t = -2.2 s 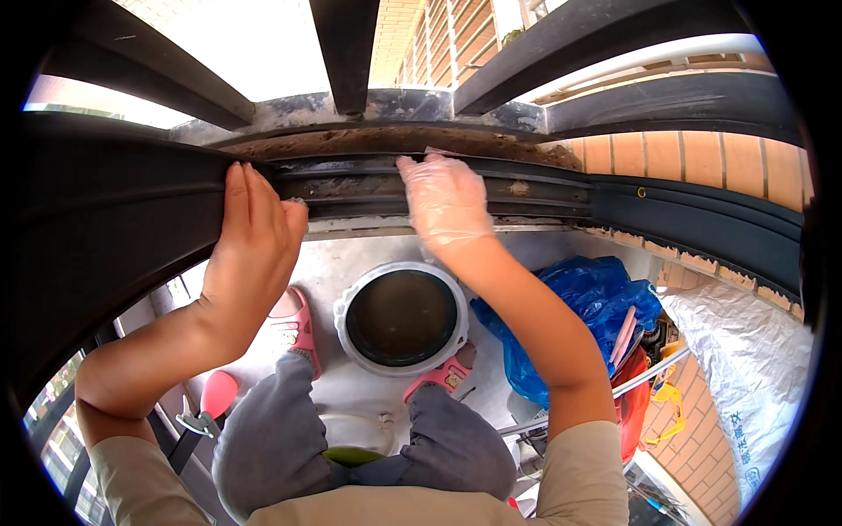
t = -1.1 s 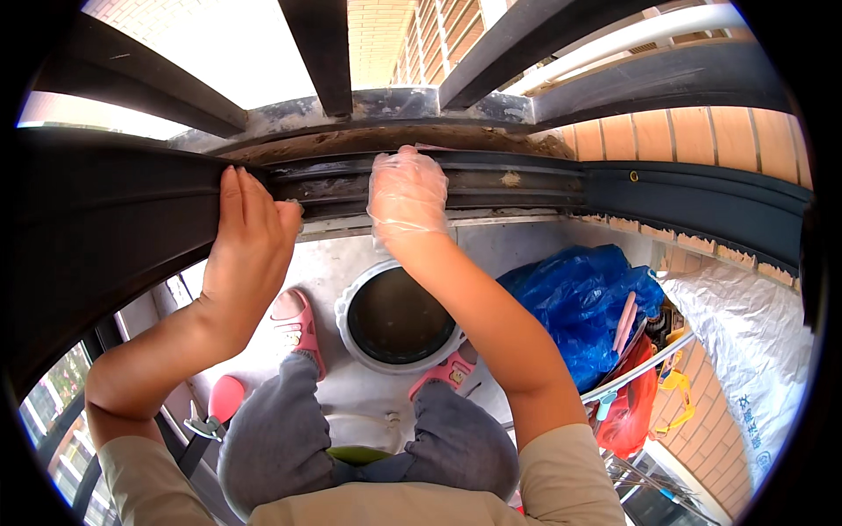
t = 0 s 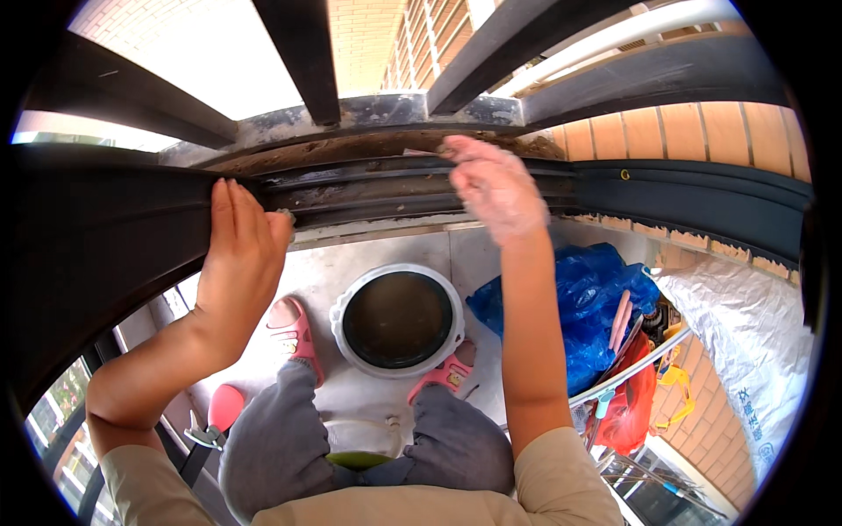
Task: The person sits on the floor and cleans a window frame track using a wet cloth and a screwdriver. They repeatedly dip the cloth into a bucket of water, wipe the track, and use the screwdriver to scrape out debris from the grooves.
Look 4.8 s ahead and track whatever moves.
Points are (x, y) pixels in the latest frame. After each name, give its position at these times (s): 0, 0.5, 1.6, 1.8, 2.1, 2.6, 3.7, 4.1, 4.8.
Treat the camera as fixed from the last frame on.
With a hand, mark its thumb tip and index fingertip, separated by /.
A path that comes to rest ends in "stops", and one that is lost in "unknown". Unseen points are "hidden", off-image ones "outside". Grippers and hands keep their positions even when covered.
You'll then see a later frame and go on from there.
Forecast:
pale grey-green wet cloth: (284, 214) (352, 289) (385, 332) (390, 338) (399, 331) (441, 339) (449, 237) (432, 172) (440, 164)
left hand: (259, 236)/(250, 214) (310, 325)/(317, 293) (386, 349)/(382, 340) (383, 353)/(392, 334) (363, 345)/(365, 327) (343, 337)/(338, 322) (316, 284)/(308, 282) (298, 181)/(303, 177) (322, 179)/(335, 168)
right hand: (463, 165)/(446, 141) (562, 131)/(570, 120) (410, 329)/(399, 312) (409, 341)/(404, 330) (433, 335)/(430, 321) (526, 350)/(536, 326) (578, 201)/(581, 193) (540, 168)/(549, 161) (544, 178)/(539, 165)

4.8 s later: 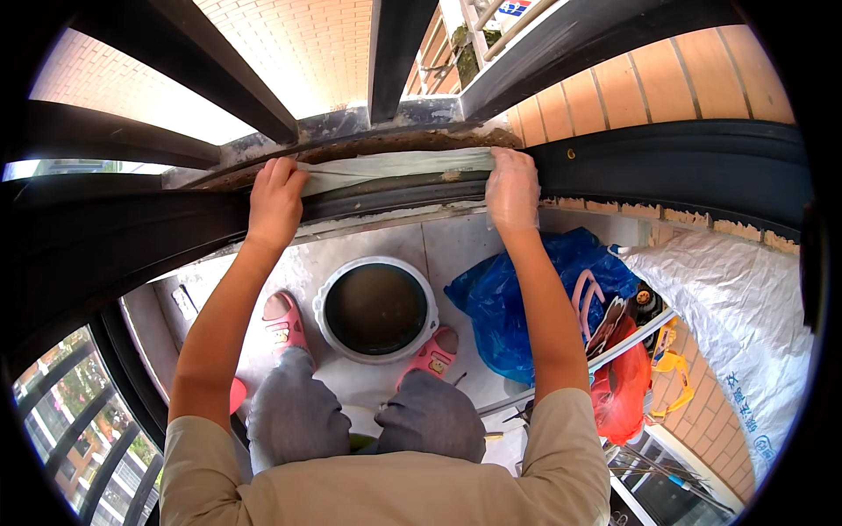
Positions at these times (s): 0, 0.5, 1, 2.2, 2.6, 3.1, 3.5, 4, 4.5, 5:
pale grey-green wet cloth: (395, 164) (408, 160) (406, 162) (407, 165) (378, 168) (386, 164) (370, 169) (377, 167) (360, 169) (364, 169)
left hand: (295, 187)/(304, 177) (317, 200)/(326, 177) (330, 199)/(339, 171) (335, 198)/(334, 172) (326, 192)/(325, 170) (317, 201)/(325, 176) (295, 184)/(304, 166) (312, 202)/(321, 180) (314, 209)/(301, 180) (288, 228)/(282, 208)
right hand: (500, 167)/(495, 156) (503, 177)/(508, 164) (500, 169)/(506, 165) (501, 168)/(509, 164) (454, 168)/(458, 166) (481, 165)/(481, 165) (482, 166)/(483, 164) (487, 168)/(487, 163) (486, 168)/(484, 161) (310, 205)/(287, 188)

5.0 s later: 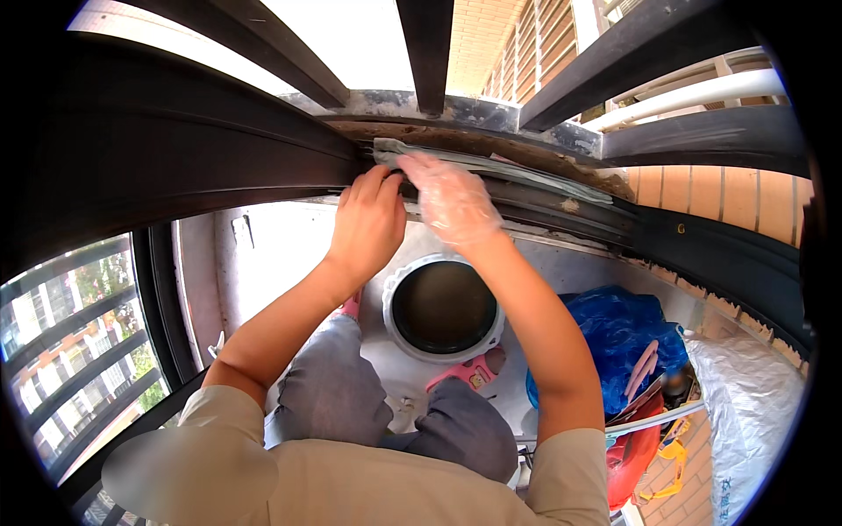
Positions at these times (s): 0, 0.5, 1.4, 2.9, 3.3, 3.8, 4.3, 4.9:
pale grey-green wet cloth: (493, 168) (482, 166) (493, 174) (493, 174) (493, 174) (426, 157) (418, 160) (405, 159)
screwdriver with black and yellow handle: hidden hidden hidden (505, 508) (504, 237) (459, 169) (447, 165) (431, 164)
left hand: (394, 200)/(394, 177) (381, 243)/(378, 227) (305, 285)/(313, 267) (344, 310)/(351, 301) (382, 221)/(394, 194) (383, 207)/(394, 172) (377, 213)/(391, 174) (374, 206)/(380, 172)
right hand: (426, 185)/(406, 158) (389, 183)/(387, 160) (490, 444)/(493, 442) (497, 518)/(507, 509) (518, 302)/(521, 257) (469, 192)/(465, 163) (467, 189)/(462, 159) (449, 183)/(444, 158)

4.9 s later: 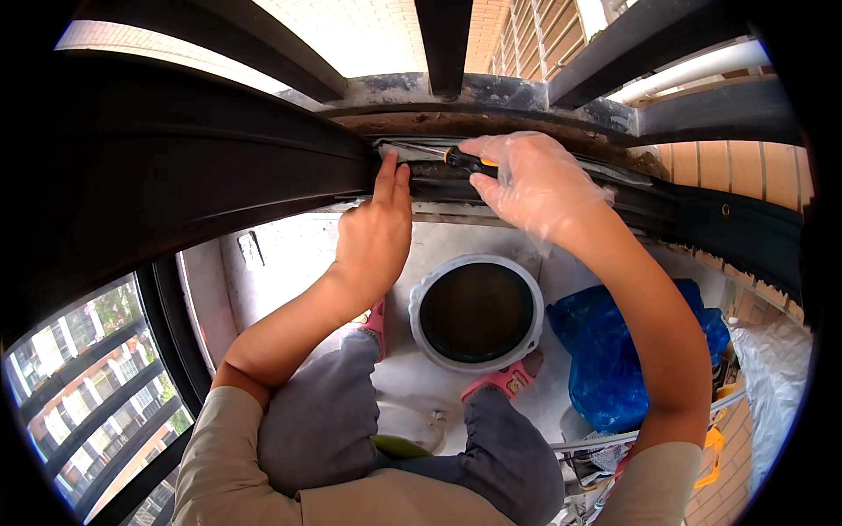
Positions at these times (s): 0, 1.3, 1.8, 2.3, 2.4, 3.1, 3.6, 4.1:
pale grey-green wet cloth: (424, 151) (426, 152) (440, 149) (430, 150) (430, 151) (429, 151) (408, 145) (413, 146)
screwdriver with black and yellow handle: (450, 155) (455, 143) (461, 137) (457, 139) (457, 137) (459, 141) (440, 140) (448, 144)
left hand: (391, 208)/(395, 169) (418, 217)/(422, 178) (420, 205)/(425, 166) (406, 202)/(405, 164) (410, 211)/(409, 172) (417, 242)/(421, 217) (425, 235)/(432, 210) (414, 230)/(416, 204)
right hand: (478, 175)/(469, 146) (493, 158)/(469, 123) (499, 149)/(479, 118) (494, 148)/(473, 118) (496, 147)/(473, 117) (499, 149)/(465, 119) (486, 151)/(453, 123) (489, 157)/(460, 126)

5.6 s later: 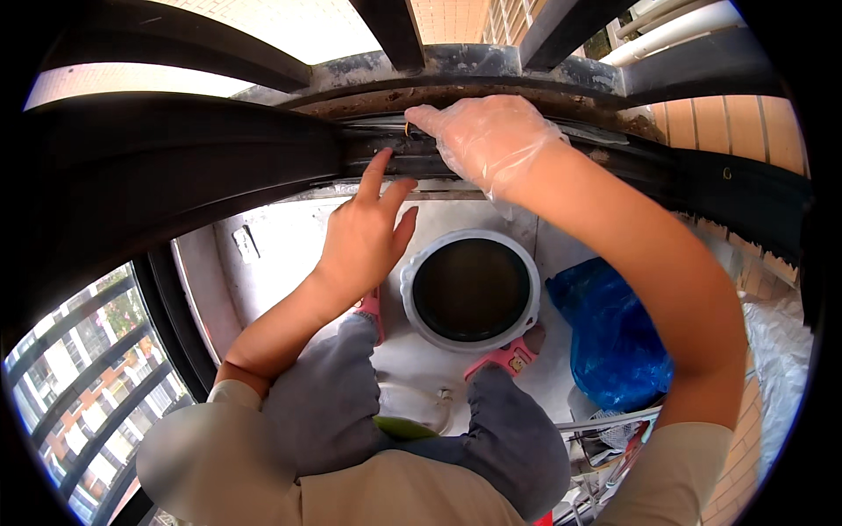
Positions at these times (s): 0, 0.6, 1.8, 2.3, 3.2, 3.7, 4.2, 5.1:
pale grey-green wet cloth: (585, 133) (383, 125) (407, 123) (430, 122) (533, 121) (532, 125) (478, 120) (476, 119)
screwdriver with black and yellow handle: (408, 129) (420, 124) (440, 121) (477, 123) (631, 315) (674, 166) (591, 129) (598, 144)
left hand: (407, 214)/(409, 188) (389, 212)/(389, 188) unknown
right hand: (457, 143)/(425, 112) (465, 139)/(432, 105) (490, 128)/(467, 105) (527, 142)/(515, 117) (623, 354)/(642, 330) (701, 196)/(691, 162) (636, 156)/(608, 121) (645, 171)/(619, 135)

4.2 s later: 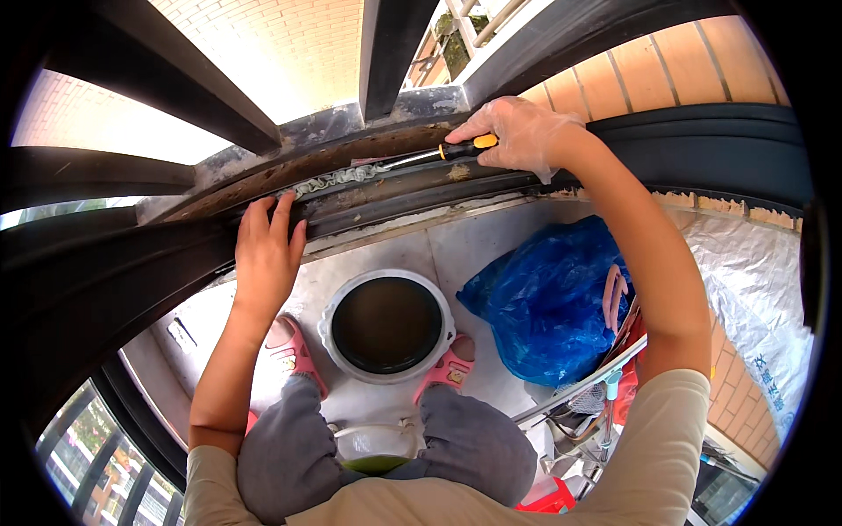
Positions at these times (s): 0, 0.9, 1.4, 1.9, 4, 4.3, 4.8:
pale grey-green wet cloth: (339, 178) (335, 179) (382, 168) (358, 174) (378, 169) (378, 167) (355, 173)
screwdriver with black and yellow handle: (443, 151) (447, 165) (519, 169) (515, 174) (536, 163) (521, 171) (501, 148)
left hand: (297, 224)/(288, 194) (292, 227)/(290, 202) (314, 223)/(322, 201) (445, 194)/(462, 165) (297, 228)/(300, 215) (294, 224)/(296, 207) (283, 220)/(278, 199)
right hand: (492, 161)/(460, 137) (497, 174)/(467, 150) (557, 192)/(536, 160) (545, 200)/(532, 165) (571, 186)/(546, 156) (554, 195)/(528, 167) (540, 155)/(511, 134)

